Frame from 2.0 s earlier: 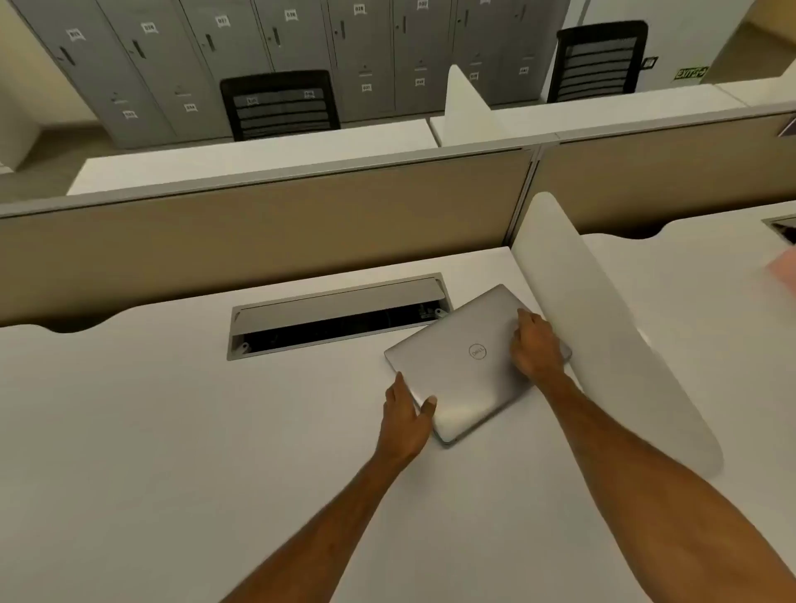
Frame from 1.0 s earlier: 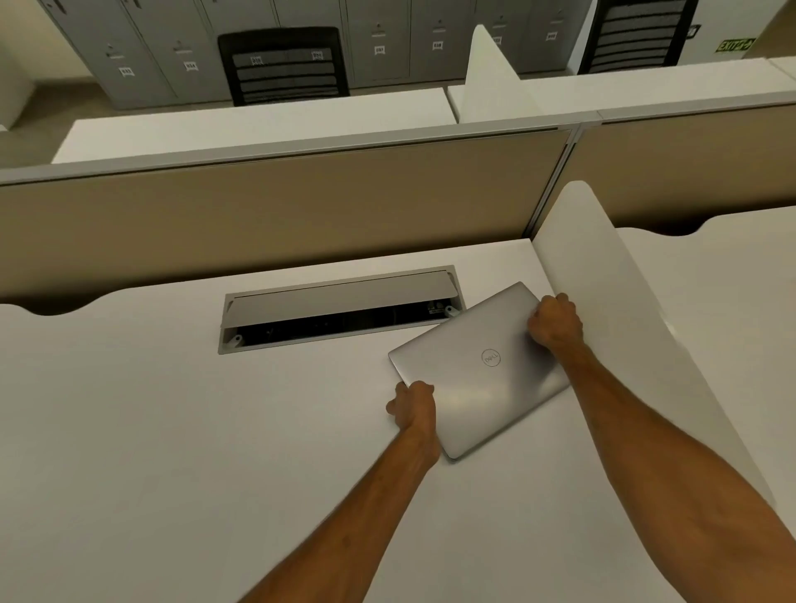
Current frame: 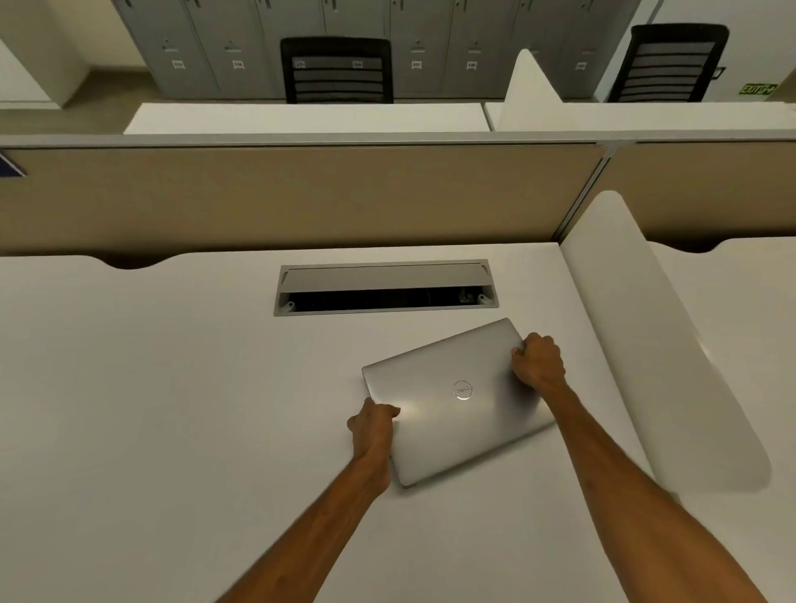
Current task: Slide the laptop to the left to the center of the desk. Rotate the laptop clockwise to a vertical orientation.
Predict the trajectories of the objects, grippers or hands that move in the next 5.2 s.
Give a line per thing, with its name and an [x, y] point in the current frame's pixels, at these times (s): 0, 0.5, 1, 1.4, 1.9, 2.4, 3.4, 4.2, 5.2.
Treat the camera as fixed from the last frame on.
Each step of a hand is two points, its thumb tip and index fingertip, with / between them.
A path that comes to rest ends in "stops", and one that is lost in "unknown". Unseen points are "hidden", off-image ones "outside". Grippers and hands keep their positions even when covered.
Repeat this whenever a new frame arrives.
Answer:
silver Dell laptop: [461, 394] [356, 456] [278, 501] [271, 505] [276, 503] [271, 510] [276, 509] [272, 509] [292, 501]
left hand: [395, 408]/[392, 405] [265, 494]/[268, 487] [180, 552]/[184, 544] [178, 555]/[177, 547] [180, 558]/[191, 533] [201, 492]/[208, 454] [244, 449]/[263, 449] [212, 484]/[210, 501] [232, 516]/[249, 509]
right hand: [518, 350]/[529, 349] [426, 396]/[441, 391] [354, 430]/[372, 422] [349, 435]/[368, 426] [344, 441]/[365, 431] [328, 565]/[344, 561] [314, 543]/[307, 568] [343, 503]/[348, 510] [351, 467]/[358, 462]

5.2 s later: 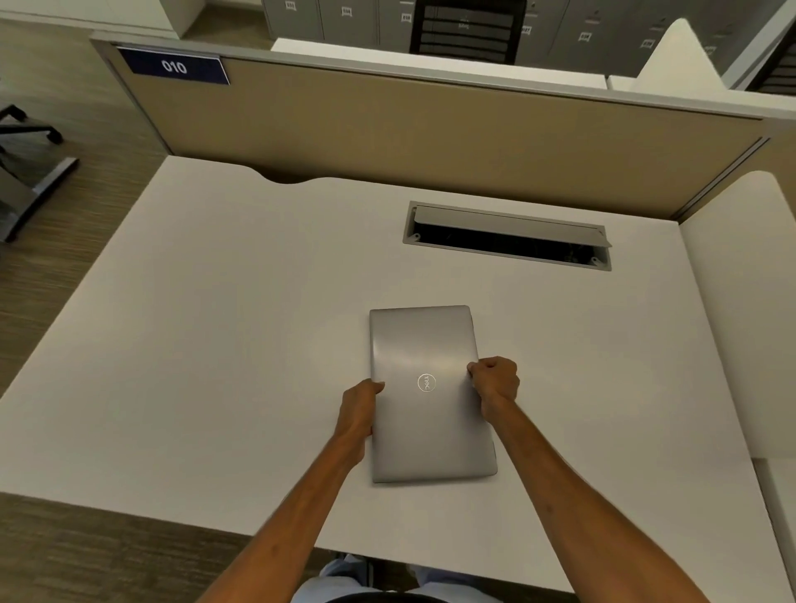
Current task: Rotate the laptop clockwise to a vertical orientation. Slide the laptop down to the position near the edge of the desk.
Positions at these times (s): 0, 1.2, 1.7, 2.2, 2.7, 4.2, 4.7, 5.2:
silver Dell laptop: [427, 387] [428, 385] [426, 385] [420, 385] [416, 371] [418, 365] [424, 380] [429, 398]
left hand: [381, 386]/[387, 388] [422, 308]/[427, 310] [421, 311]/[428, 310] [407, 315]/[412, 315] [369, 319]/[371, 325] [362, 317]/[369, 319] [355, 347]/[357, 347] [349, 375]/[358, 374]
right hand: [474, 373]/[476, 372] [433, 473]/[431, 470] [436, 474]/[442, 471] [441, 471]/[444, 464] [472, 429]/[472, 425] [488, 402]/[484, 409] [505, 402]/[507, 403] [508, 401]/[511, 402]

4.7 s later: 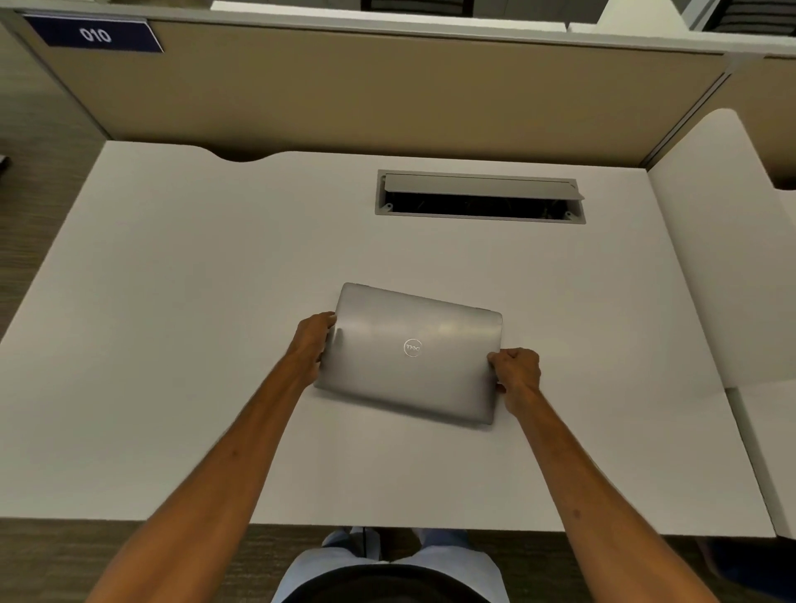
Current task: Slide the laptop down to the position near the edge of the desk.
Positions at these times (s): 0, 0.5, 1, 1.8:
silver Dell laptop: [412, 349] [418, 367] [421, 376] [421, 382]
left hand: [337, 324]/[340, 325] [334, 353]/[344, 351] [339, 368]/[349, 363] [341, 371]/[350, 368]
right hand: [493, 363]/[495, 363] [496, 361]/[499, 362] [500, 372]/[503, 371] [502, 376]/[506, 375]

